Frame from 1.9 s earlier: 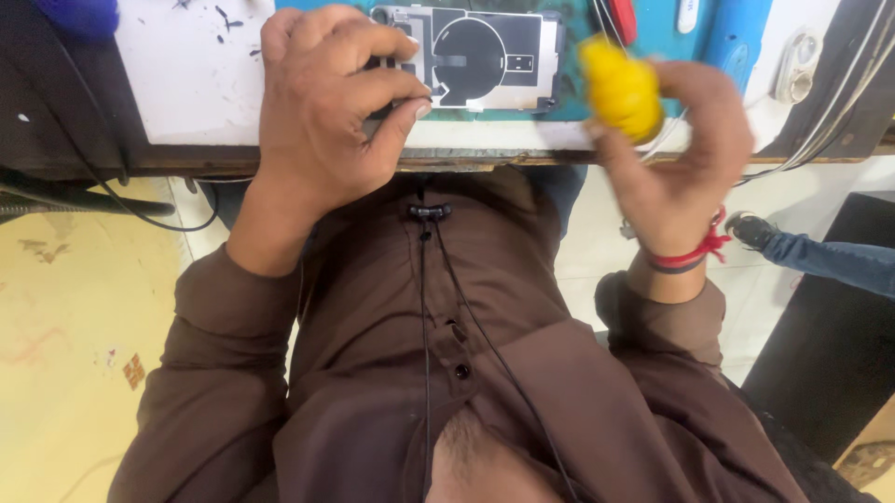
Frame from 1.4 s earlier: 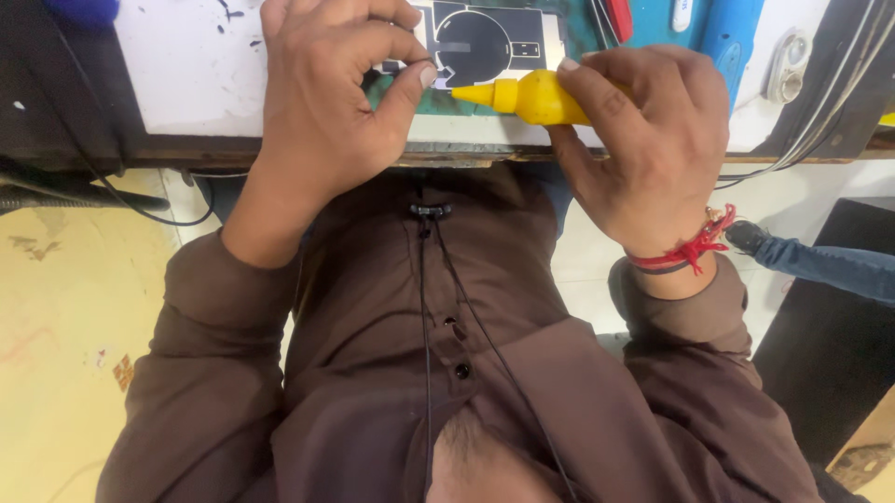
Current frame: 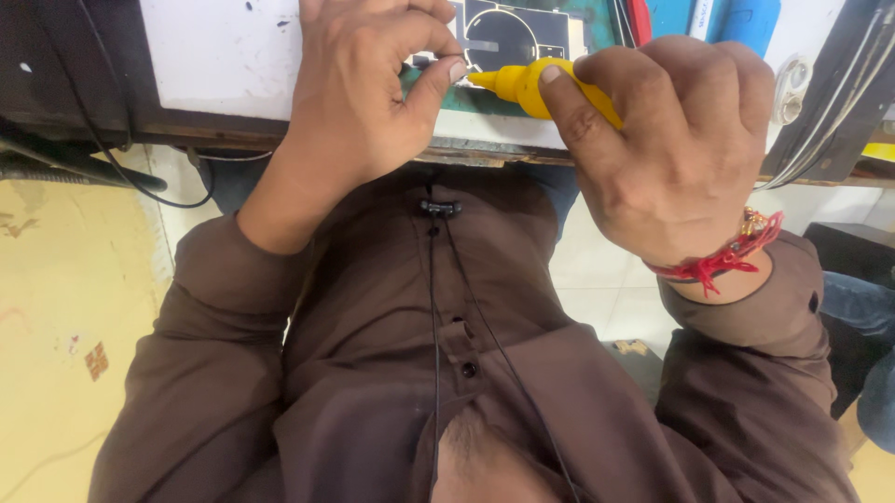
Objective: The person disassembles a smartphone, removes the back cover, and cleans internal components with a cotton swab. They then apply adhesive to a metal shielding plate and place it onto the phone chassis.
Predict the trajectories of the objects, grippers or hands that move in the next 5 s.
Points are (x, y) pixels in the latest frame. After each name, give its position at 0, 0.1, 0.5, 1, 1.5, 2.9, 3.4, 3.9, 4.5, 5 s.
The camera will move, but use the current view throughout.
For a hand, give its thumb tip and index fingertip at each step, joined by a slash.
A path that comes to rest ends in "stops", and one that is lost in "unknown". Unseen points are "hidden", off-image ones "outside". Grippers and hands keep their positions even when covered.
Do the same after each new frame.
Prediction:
yellow glue bottle: (566, 89) (564, 89) (566, 85) (552, 72) (543, 67) (584, 32) (561, 17) (557, 65) (613, 58) (599, 43)
grey phone chassis with metal shielding plate: (503, 42) (502, 42) (499, 35) (492, 30) (485, 30) (495, 53) (484, 50) (484, 36) (489, 38) (492, 48)
left hand: (447, 69)/(445, 67) (446, 68)/(444, 66) (443, 66)/(440, 64) (443, 65)/(437, 65) (442, 65)/(437, 67) (430, 114)/outside stops
right hand: (608, 124)/(570, 80) (607, 125)/(569, 81) (592, 115)/(557, 66) (567, 108)/(530, 66) (590, 97)/(553, 60) (556, 58)/outside (527, 40)/outside (531, 87)/(576, 34) (601, 75)/(646, 20) (594, 61)/(642, 1)

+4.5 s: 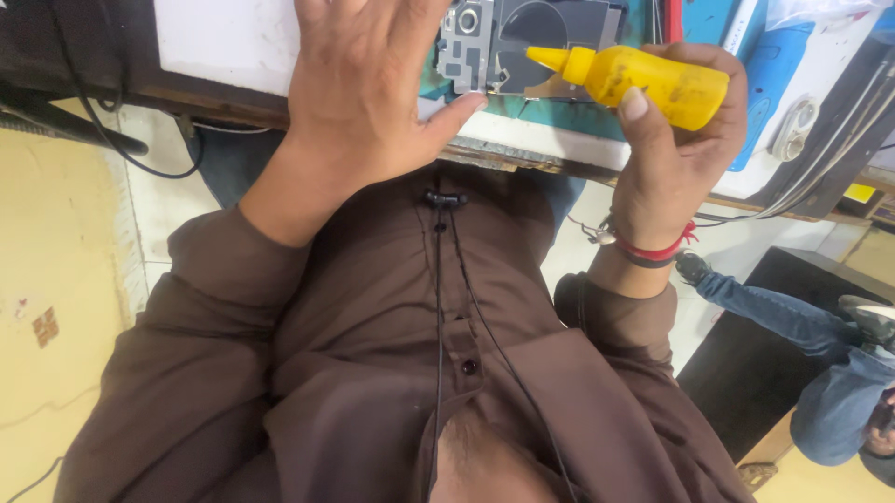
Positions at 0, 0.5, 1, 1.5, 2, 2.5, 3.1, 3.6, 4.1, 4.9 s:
yellow glue bottle: (646, 82) (633, 65) (635, 65) (615, 77) (628, 25) (621, 7) hidden hidden hidden hidden
right hand: (633, 97)/(682, 50) (627, 83)/(679, 31) (632, 81)/(680, 29) (607, 89)/(652, 43) (620, 44)/outside (594, 8)/outside outside outside (628, 9)/outside outside

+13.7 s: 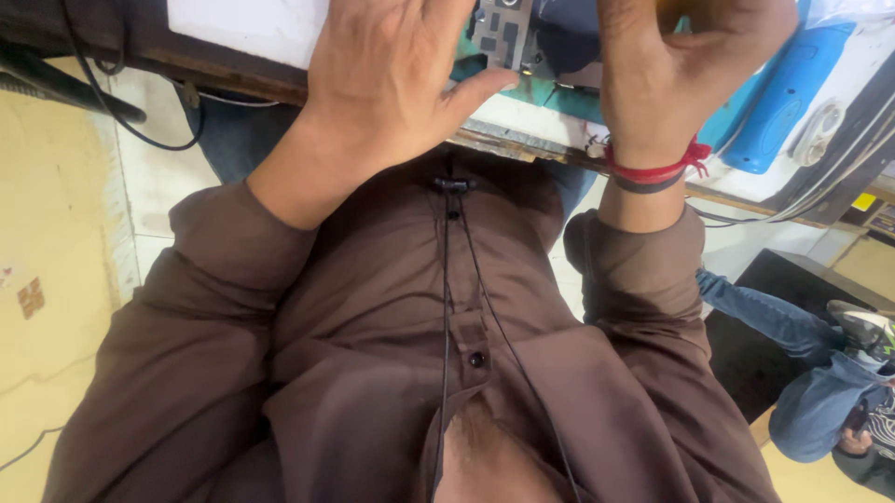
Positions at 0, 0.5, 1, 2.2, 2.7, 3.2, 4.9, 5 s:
yellow glue bottle: (674, 11) (706, 6) (761, 40) (664, 58) (658, 59) (659, 79) (652, 90) (653, 81)
right hand: outside outside (742, 40)/(761, 25) (609, 59)/(673, 27) (606, 59)/(663, 31) (598, 59)/(656, 38) (595, 73)/(654, 46) (593, 75)/(651, 47)

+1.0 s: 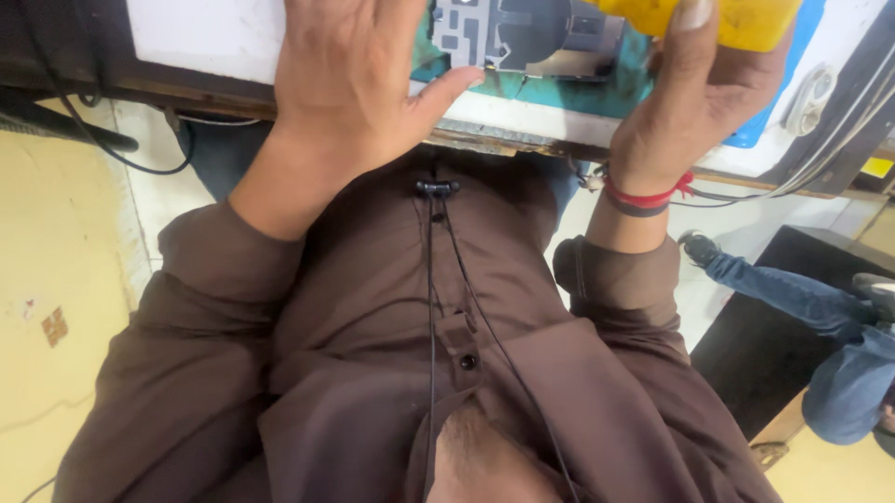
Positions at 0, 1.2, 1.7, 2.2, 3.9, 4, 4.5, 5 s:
yellow glue bottle: (713, 17) (607, 47) (600, 50) (604, 69) (600, 80) (599, 71) (681, 61) (745, 39)
right hand: (696, 18)/(716, 1) (559, 53)/(618, 14) (555, 53)/(607, 19) (547, 54)/(600, 27) (547, 68)/(601, 35) (545, 69)/(598, 36) (633, 62)/(713, 29) (707, 9)/outside

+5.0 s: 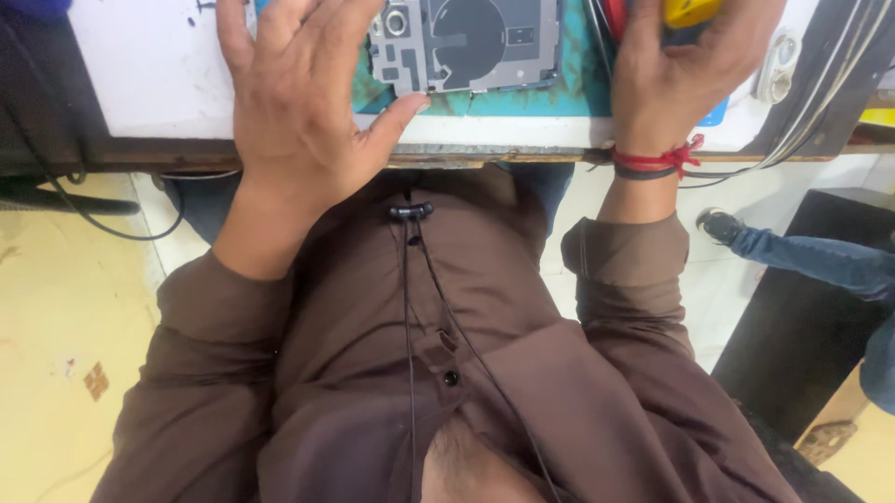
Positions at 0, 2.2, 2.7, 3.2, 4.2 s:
yellow glue bottle: (691, 10) (658, 17) stops
grey phone chassis with metal shielding plate: (464, 42) (477, 41) (473, 39) (473, 38) (421, 48)

